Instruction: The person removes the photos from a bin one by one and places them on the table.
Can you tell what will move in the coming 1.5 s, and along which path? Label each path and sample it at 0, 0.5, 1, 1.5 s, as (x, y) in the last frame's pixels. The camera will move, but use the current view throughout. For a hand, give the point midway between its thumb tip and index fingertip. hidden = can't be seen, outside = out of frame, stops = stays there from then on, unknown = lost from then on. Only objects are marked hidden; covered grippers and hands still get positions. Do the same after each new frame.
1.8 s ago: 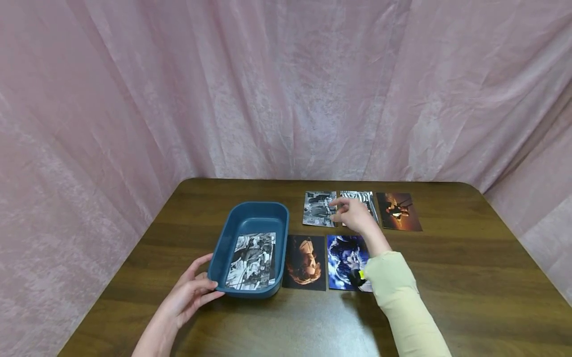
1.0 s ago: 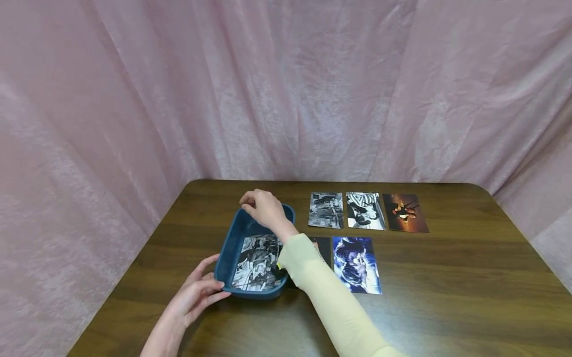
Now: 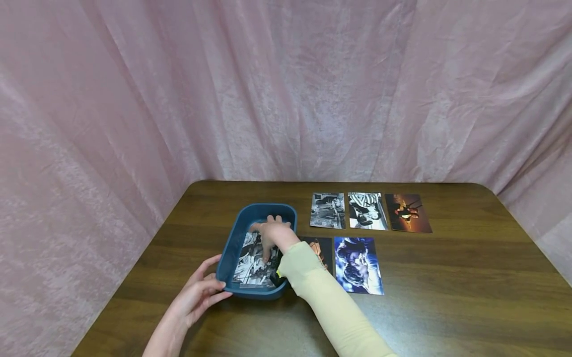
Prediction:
black-and-white group scene photo: (256, 259) (256, 258) (256, 258) (257, 246)
right hand: (253, 243) (255, 242) (260, 235) (264, 223)

